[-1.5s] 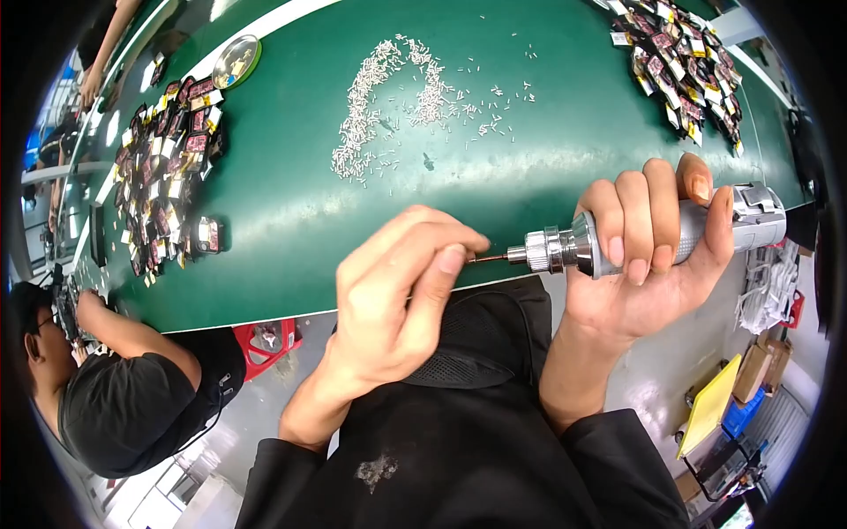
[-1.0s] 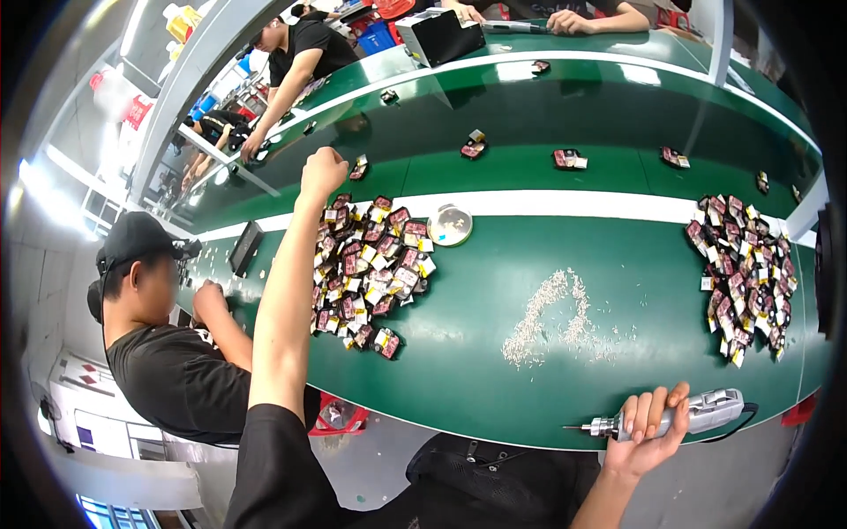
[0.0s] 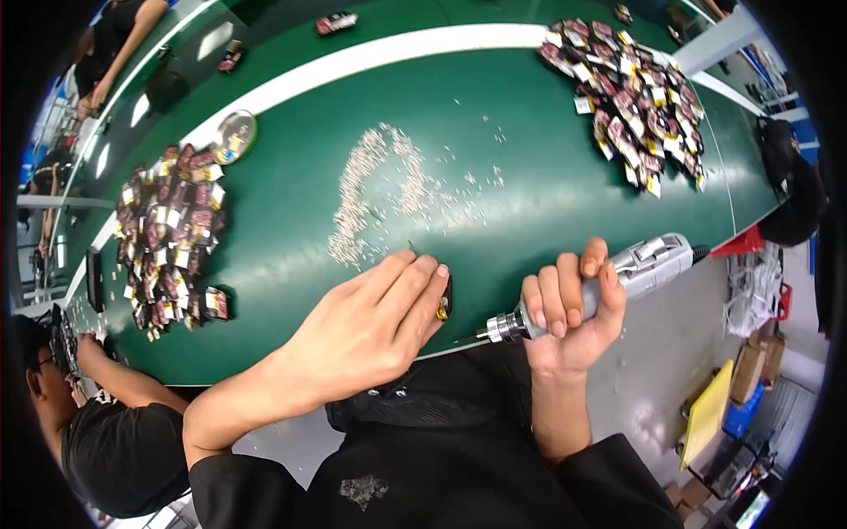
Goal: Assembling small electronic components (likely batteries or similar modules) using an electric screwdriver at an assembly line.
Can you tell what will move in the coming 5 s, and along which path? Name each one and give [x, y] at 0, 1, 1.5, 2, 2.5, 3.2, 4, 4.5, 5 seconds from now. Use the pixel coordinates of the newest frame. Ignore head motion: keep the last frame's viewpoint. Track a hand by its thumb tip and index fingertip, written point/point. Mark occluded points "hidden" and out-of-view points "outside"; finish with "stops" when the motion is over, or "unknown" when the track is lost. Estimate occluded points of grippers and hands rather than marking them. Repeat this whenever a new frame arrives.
silver electric screwdriver: [596, 288] [560, 343] [590, 302] [577, 298] [560, 298] [579, 317] [582, 320] [590, 313] [582, 304]
black module with red circuit board and battery: [443, 299] [471, 326] [475, 330] [477, 332] [480, 328] stops
left hand: [419, 319]/[443, 273] [442, 341]/[460, 310] [435, 347]/[454, 315] [444, 343]/[457, 313] [443, 344]/[459, 313] [452, 356]/[461, 315] [446, 358]/[463, 315] [453, 371]/[465, 317] [444, 344]/[465, 312]
right hand: [614, 262]/[593, 270] [552, 339]/[540, 337] [669, 270]/[621, 279] [651, 264]/[599, 277] [629, 261]/[574, 279] [656, 277]/[630, 286] [655, 281]/[624, 288] [665, 278]/[635, 286] [660, 282]/[615, 289]

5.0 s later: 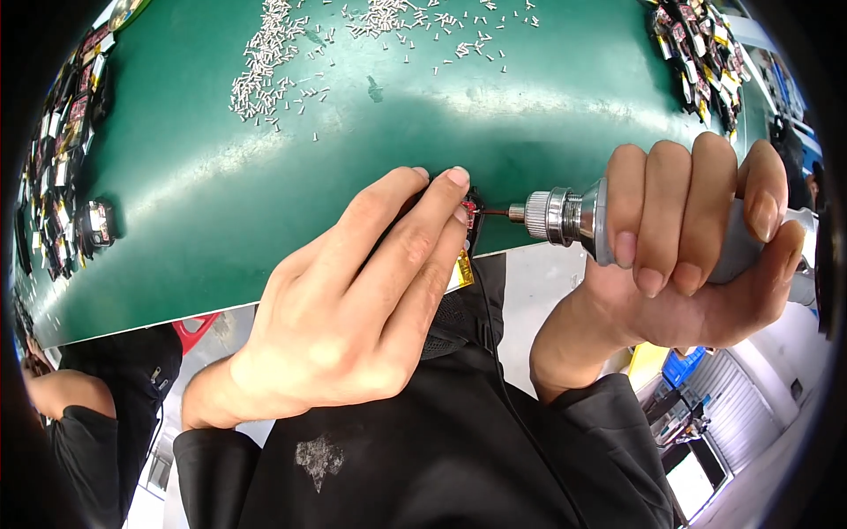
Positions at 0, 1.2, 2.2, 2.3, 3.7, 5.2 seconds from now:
silver electric screwdriver: [682, 231] [720, 239] [663, 208] [665, 215] [709, 226] [660, 188]
right hand: [799, 247]/[765, 233] [755, 240]/[729, 213] [695, 182]/[666, 186] [695, 188]/[668, 191] [783, 214]/[775, 209] [689, 164]/[672, 165]

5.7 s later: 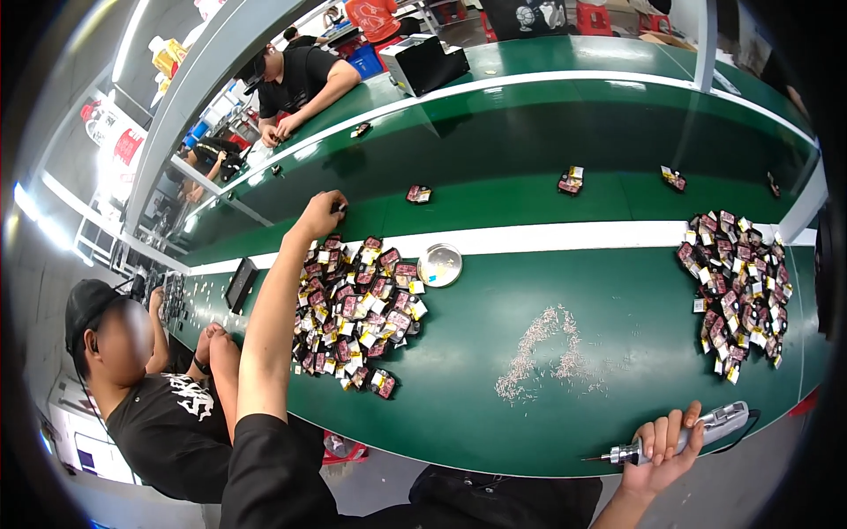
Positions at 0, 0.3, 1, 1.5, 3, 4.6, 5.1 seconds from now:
silver electric screwdriver: [678, 436] [680, 437] [689, 436] [686, 434] [686, 431] [669, 481] [650, 478]
black module with red circuit board and battery: [337, 209] [400, 177] hidden hidden hidden hidden hidden
black module with red circuit board and battery: [570, 181] [570, 181] [570, 181] [570, 181] [518, 179] [647, 449] [642, 466]
left hand: [344, 215]/[346, 202] [402, 182]/[408, 174] [586, 220]/[606, 207] [682, 260]/[701, 216] [514, 188]/[496, 172] [609, 446]/[639, 429] [608, 453]/[628, 444]
right hand: [701, 416]/[688, 422] [704, 417]/[690, 422] [690, 425]/[679, 429] [698, 418]/[686, 421] [690, 422]/[679, 425] [678, 468]/[667, 471] [642, 463]/[636, 465]

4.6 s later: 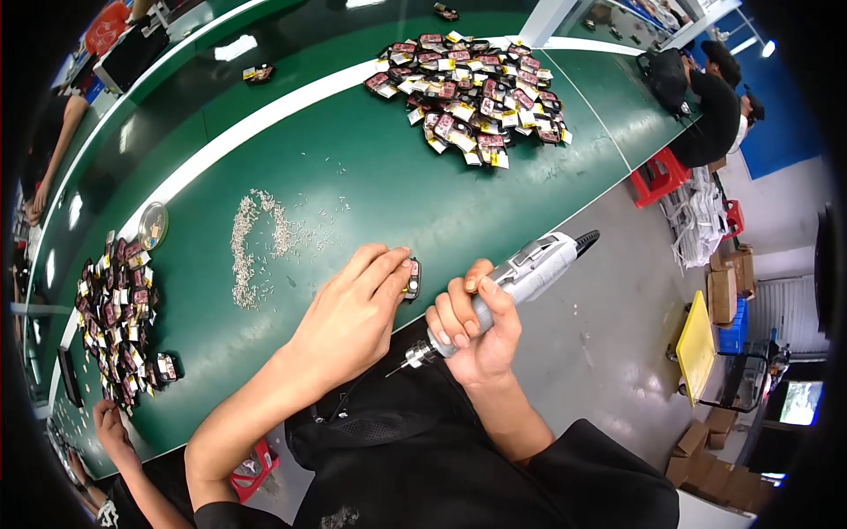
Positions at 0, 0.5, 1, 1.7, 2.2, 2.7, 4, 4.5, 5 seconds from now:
silver electric screwdriver: [490, 299] [471, 310] [471, 312] [566, 269] [520, 233] [501, 230] [536, 233] [489, 236] [495, 236]
black module with red circuit board and battery: [412, 278] [423, 298] [417, 297] [409, 294] [406, 293] [407, 296] [290, 312] hidden hidden
left hand: [391, 303]/[410, 268] [394, 309]/[410, 289] [392, 320]/[408, 289] [397, 338]/[407, 293] [390, 329]/[400, 296] [393, 331]/[399, 297] [307, 329]/[304, 293] [91, 320]/[84, 299] [298, 173]/[299, 157]
right hand: [490, 281]/[478, 291] [444, 299]/[439, 305] [446, 298]/[440, 305] [586, 253]/[561, 266] [554, 199]/[513, 204] [536, 189]/[494, 206] [539, 200]/[520, 198] [482, 210]/[468, 214] [488, 214]/[477, 221]

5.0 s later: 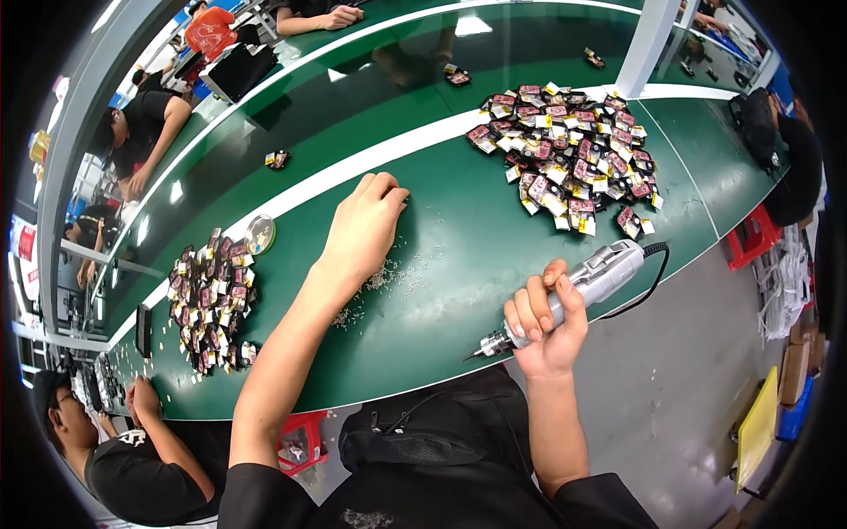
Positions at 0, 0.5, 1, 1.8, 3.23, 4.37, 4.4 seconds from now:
silver electric screwdriver: [569, 298] [571, 304] [541, 330] [516, 355] [559, 309] stops
black module with red circuit board and battery: [277, 159] [277, 159] [277, 159] hidden [238, 194] [274, 184] [273, 187]
left hand: [401, 209]/[403, 195] [394, 223]/[390, 218] [403, 356]/[408, 357] [421, 377]/[418, 379] [235, 206]/[234, 184] [267, 183]/[272, 169] [266, 184]/[271, 169]
right hand: [566, 275]/[554, 281] [576, 282]/[563, 289] [583, 288]/[561, 296] [573, 319]/[539, 324] [570, 279]/[558, 288] stops

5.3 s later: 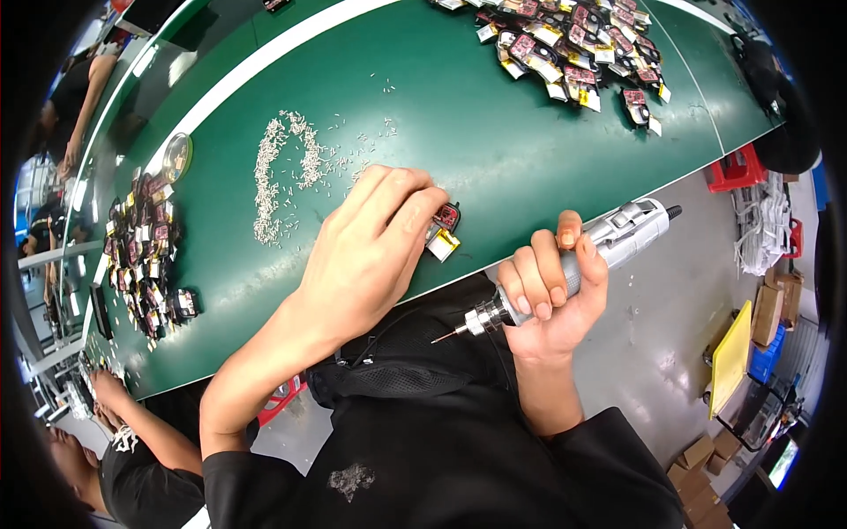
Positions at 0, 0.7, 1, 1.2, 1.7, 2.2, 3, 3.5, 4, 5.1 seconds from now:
silver electric screwdriver: [572, 267] [538, 271] [547, 272] [552, 264] [605, 197] [560, 188] [609, 194] [536, 197] [547, 202] [512, 255]
black module with red circuit board and battery: [443, 227] [465, 235] [470, 240] [468, 243] [475, 247] [475, 248] [441, 257] hidden hidden hidden
left hand: [420, 222]/[440, 195] [424, 263]/[440, 222] [430, 283]/[436, 235] [415, 279]/[438, 232] [414, 283]/[438, 239] [417, 278]/[437, 239] [397, 287]/[401, 241] [146, 241]/[129, 217] [250, 181]/[251, 165] [361, 306]/[360, 299]
right hand: [589, 234]/[571, 244] [511, 262]/[501, 258] [510, 265]/[496, 267] [534, 269]/[523, 265] [693, 173]/[638, 162] [645, 158]/[587, 172] [621, 181]/[591, 163] [549, 161]/[529, 171] [564, 166]/[541, 178] [618, 186]/[564, 191]

